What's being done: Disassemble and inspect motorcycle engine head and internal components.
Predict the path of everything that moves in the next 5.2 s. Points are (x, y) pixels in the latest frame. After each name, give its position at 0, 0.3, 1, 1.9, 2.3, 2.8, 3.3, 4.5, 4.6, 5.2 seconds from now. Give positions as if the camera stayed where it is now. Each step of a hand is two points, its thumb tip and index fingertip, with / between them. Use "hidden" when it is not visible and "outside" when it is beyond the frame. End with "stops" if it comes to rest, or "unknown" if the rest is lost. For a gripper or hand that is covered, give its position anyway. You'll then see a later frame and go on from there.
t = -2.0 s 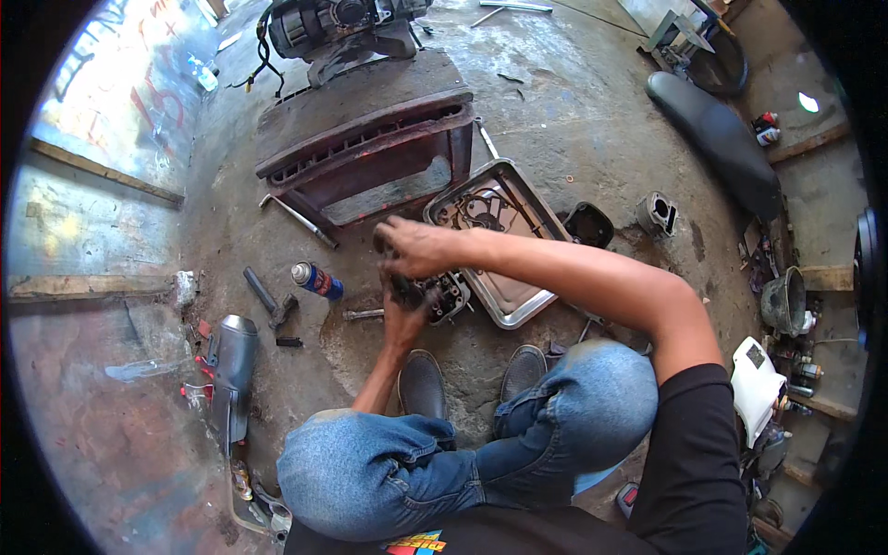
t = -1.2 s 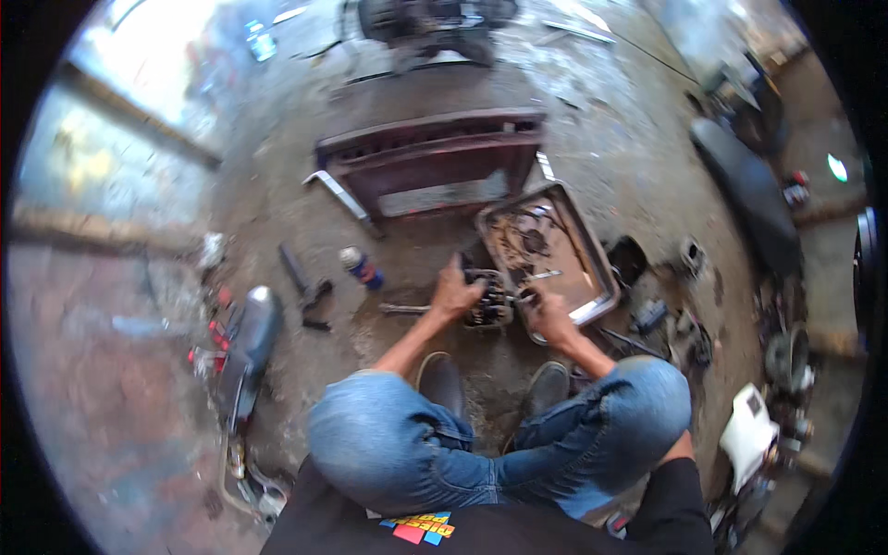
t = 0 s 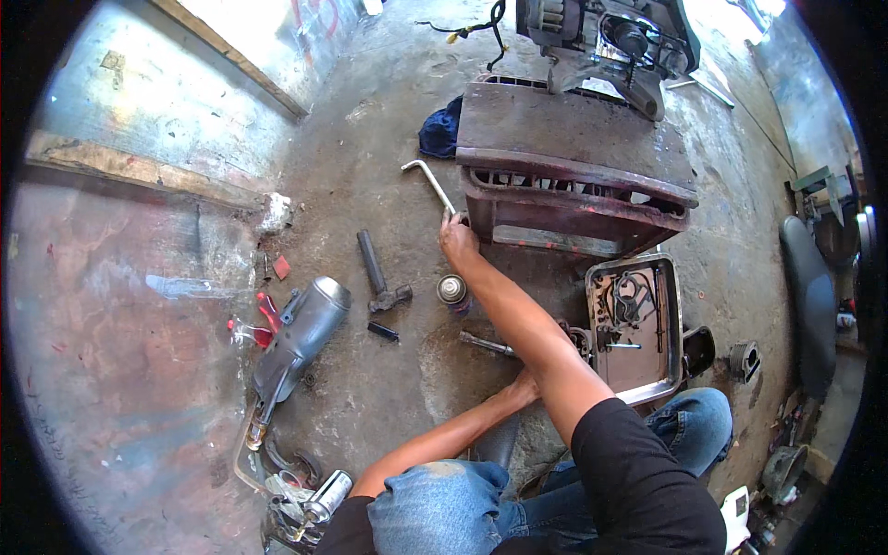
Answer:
dark-handled pliers: hidden hidden (550, 337) (539, 330) (539, 329) (539, 330) (536, 338) (513, 337) (512, 341) (505, 349)
L-shaped socket wrench: (438, 190) (455, 201) (590, 324) (622, 407) (619, 414) (571, 411) (590, 413) (570, 410) (619, 406) (591, 411)
left hand: (562, 385)/(562, 358) (581, 370)/(579, 336) (568, 344)/(561, 315) (552, 348)/(546, 317) (552, 349)/(544, 314) (553, 349)/(551, 320) (552, 356)/(550, 324) (532, 351)/(519, 320) (524, 349)/(508, 320) (517, 356)/(501, 327)
right hand: (451, 235)/(452, 212) (453, 238)/(459, 230) (578, 362)/(576, 334) (584, 434)/(567, 432) (582, 439)/(567, 439) (552, 437)/(541, 438) (561, 437)/(553, 435) (536, 438)/(537, 435) (566, 428)/(560, 428) (562, 436)/(558, 435)

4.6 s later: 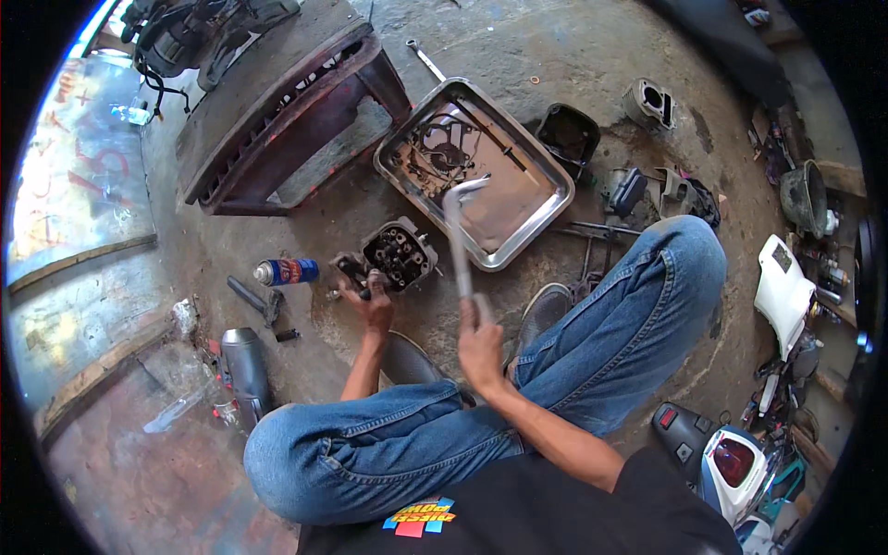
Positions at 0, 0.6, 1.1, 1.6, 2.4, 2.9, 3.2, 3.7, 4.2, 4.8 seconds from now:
dark-handled pliers: (357, 275) (359, 285) (348, 304) (363, 314) (353, 322) (324, 267) (387, 209) (419, 189) (432, 162) (402, 196)
L-shaped socket wrench: (462, 264) (433, 290) (398, 320) (415, 306) (479, 255) (458, 301) (459, 294) (450, 302) stops
short steel rocker shaft: hidden hidden hidden hidden (377, 292) (365, 235) (456, 190) (485, 181) (507, 162) (517, 177)
thin dark bolt: hidden hidden hidden hidden (371, 304) (355, 243) (437, 193) (467, 183) (484, 165) (493, 180)
left hand: (369, 273)/(342, 261) (371, 283)/(342, 271) (355, 298)/(333, 293) (365, 306)/(350, 301) (342, 326)/(327, 324) (307, 292)/(284, 278) (386, 221)/(364, 198) (432, 193)/(414, 173) (428, 151)/(416, 133) (412, 212)/(384, 170)
right hand: (455, 315)/(460, 316) (460, 325)/(464, 323) (429, 343)/(439, 342) (438, 334)/(446, 332) (483, 298)/(482, 316) (469, 332)/(479, 328) (468, 326)/(479, 318) (492, 167)/(496, 196) (506, 162)/(504, 176) (511, 162)/(507, 189)

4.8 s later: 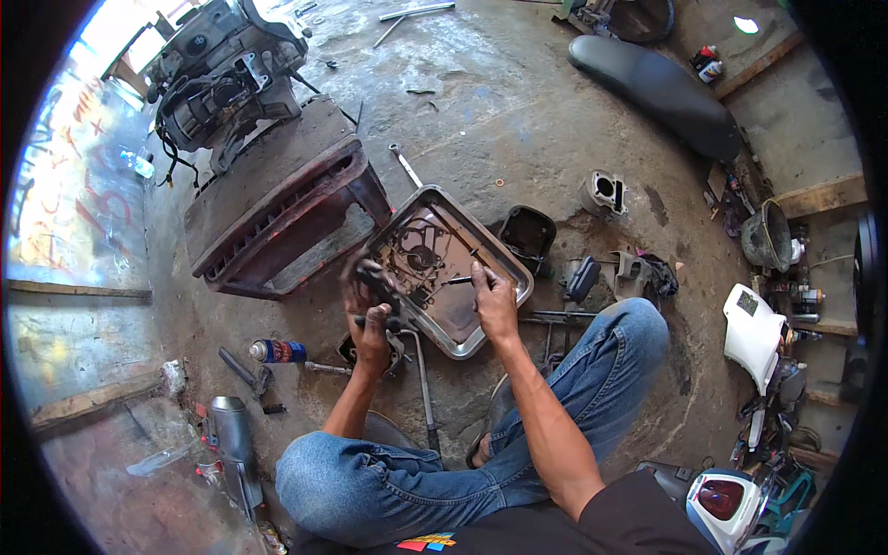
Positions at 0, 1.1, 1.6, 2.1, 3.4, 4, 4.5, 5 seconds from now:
dark-handled pliers: (380, 294) (444, 386) stops
short steel rocker shaft: (477, 279) (445, 287) (484, 295) (480, 306) (458, 278) stops
thin dark bolt: (458, 280) (430, 288) (433, 286) hidden hidden hidden hidden (399, 328)
left hand: (388, 310)/(366, 272) (419, 284)/(420, 306) (440, 295)/(431, 289) (407, 335)/(401, 321) (378, 378)/(352, 367) (384, 369)/(350, 359) (385, 360)/(356, 331) (381, 336)/(362, 322)
right hand: (473, 265)/(471, 288) (450, 279)/(451, 292) (482, 292)/(488, 290) (485, 302)/(487, 298) (406, 319)/(411, 316) (401, 308)/(413, 306) (383, 319)/(381, 298) (411, 336)/(404, 329)

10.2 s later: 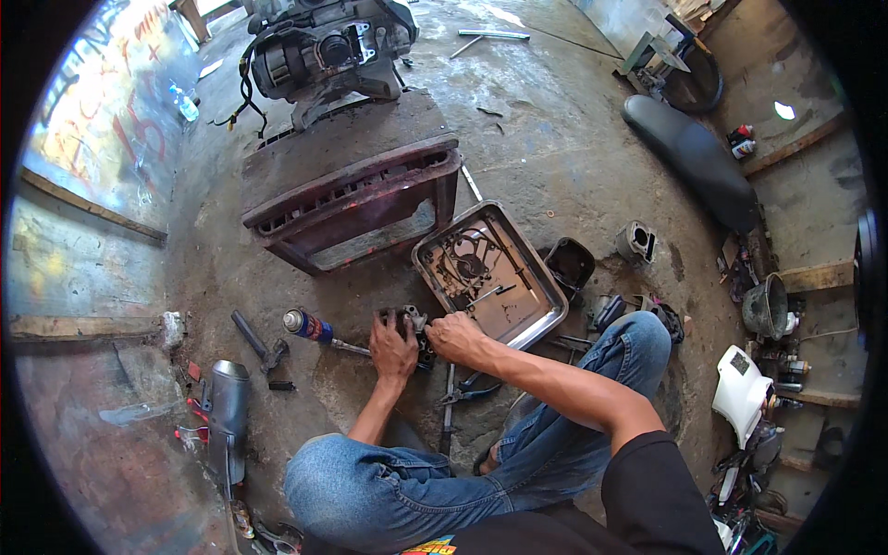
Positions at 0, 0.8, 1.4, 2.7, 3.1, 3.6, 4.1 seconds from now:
dark-handled pliers: (469, 391) (469, 391) (469, 391) (465, 383) (455, 351) (452, 339) (449, 342)
left hand: (407, 319)/(390, 312) (408, 318)/(392, 311) (407, 318)/(394, 310) (431, 350)/(430, 325) (406, 315)/(404, 305) stops
right hand: (433, 338)/(439, 338) (434, 343)/(443, 339) (431, 340)/(444, 336) (460, 394)/(465, 366) (458, 374)/(464, 339) (463, 356)/(447, 321) (457, 350)/(456, 327)

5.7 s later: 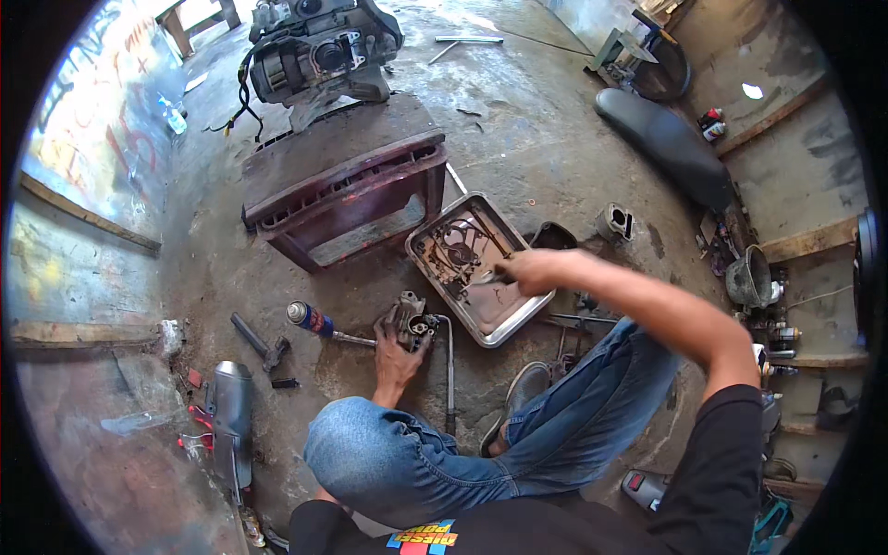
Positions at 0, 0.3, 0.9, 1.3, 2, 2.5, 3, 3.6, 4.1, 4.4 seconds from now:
dark-handled pliers: (497, 275) (568, 285) (554, 308) hidden hidden hidden hidden hidden hidden hidden
engine cylinder head: (409, 322) (414, 318) (456, 254) (470, 253) (464, 275) (454, 264) (465, 256) (476, 251) (473, 259) (470, 260)
thin dark bolt: hidden hidden hidden (498, 245) (511, 255) (522, 260) (510, 275) (506, 290) stops
short steel rocker shaft: hidden hidden hidden hidden (501, 263) (512, 266) (497, 276) (496, 291) stops
left hand: (429, 340)/(398, 312) (415, 325)/(394, 305) (455, 252)/(450, 223) (476, 247)/(481, 227) (473, 268)/(475, 249) (451, 264)/(456, 237) (463, 254)/(462, 228) (467, 243)/(462, 227) (455, 246)/(452, 237) (450, 246)/(447, 242)
right hand: (523, 292)/(498, 274) (583, 306)/(571, 286) (547, 325)/(550, 305) (505, 248)/(507, 240) (513, 253)/(513, 247) (527, 251)/(521, 259) (513, 269)/(510, 276) (511, 294)/(513, 286) (515, 291)/(519, 292) (513, 290)/(509, 300)

